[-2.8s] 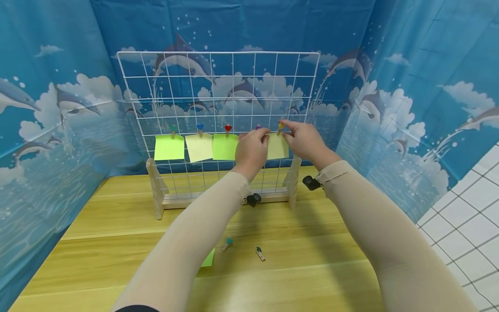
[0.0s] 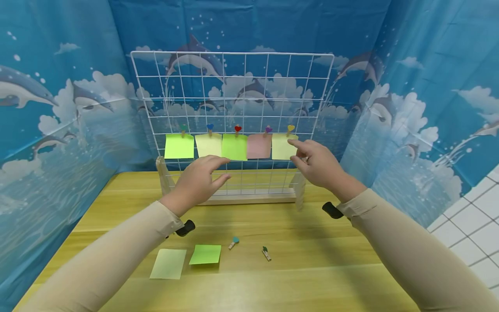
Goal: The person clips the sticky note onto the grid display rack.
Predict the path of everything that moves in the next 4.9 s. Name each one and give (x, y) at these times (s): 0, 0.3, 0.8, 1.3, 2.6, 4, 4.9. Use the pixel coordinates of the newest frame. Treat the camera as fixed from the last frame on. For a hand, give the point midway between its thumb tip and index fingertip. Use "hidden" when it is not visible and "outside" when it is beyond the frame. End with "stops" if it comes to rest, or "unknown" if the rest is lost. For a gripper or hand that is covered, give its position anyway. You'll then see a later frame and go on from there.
left hand: (238, 169) (231, 178) (219, 196) (202, 215) (180, 251) (180, 255) (178, 260)
right hand: (296, 149) (290, 161) (281, 182) (275, 207) (269, 247) (269, 254) (270, 255)

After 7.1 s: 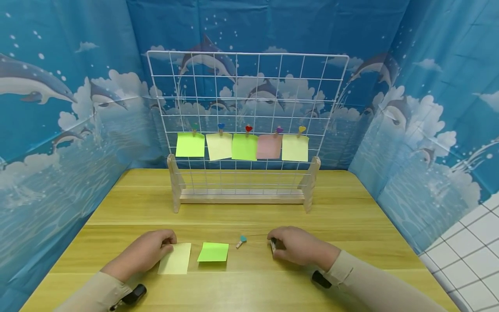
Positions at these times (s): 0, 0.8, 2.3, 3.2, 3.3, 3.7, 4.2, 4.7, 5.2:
pale yellow sticky note: (175, 258) (172, 239) (208, 197) (233, 181) (234, 182) (236, 181) stops
wooden clip with dark green heart: (274, 246) (278, 241) (268, 205) (255, 182) (254, 180) (250, 174) (248, 173) (246, 171) (244, 172)
left hand: (183, 247) (179, 228) (213, 188) (237, 172) stops
right hand: (277, 247) (281, 247) (275, 206) (261, 181) (260, 179) (256, 175) (254, 171) stops

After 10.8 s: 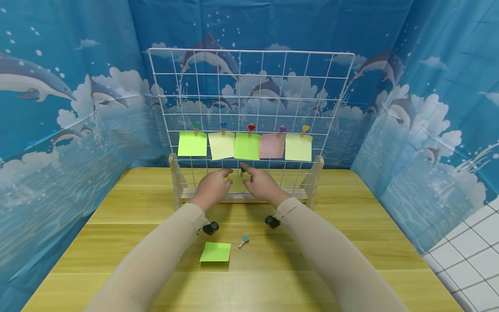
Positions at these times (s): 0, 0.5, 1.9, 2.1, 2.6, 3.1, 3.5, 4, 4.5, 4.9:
left hand: (241, 176) (238, 178) (229, 197) (229, 201) (227, 210) (225, 220) unknown
right hand: (249, 171) (248, 172) (247, 197) (248, 201) (249, 208) (249, 211) (249, 214) (249, 220) (248, 224) unknown

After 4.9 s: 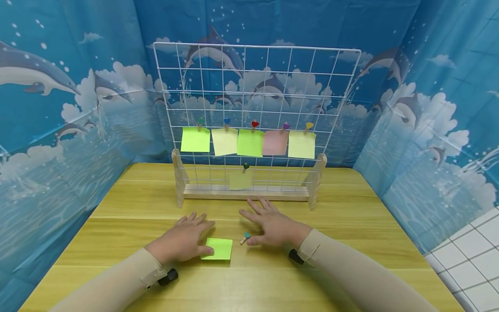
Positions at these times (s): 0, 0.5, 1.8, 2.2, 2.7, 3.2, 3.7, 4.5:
left hand: (222, 237) (219, 246) (214, 248) (214, 248) (215, 244) (217, 244) (216, 242) (217, 237)

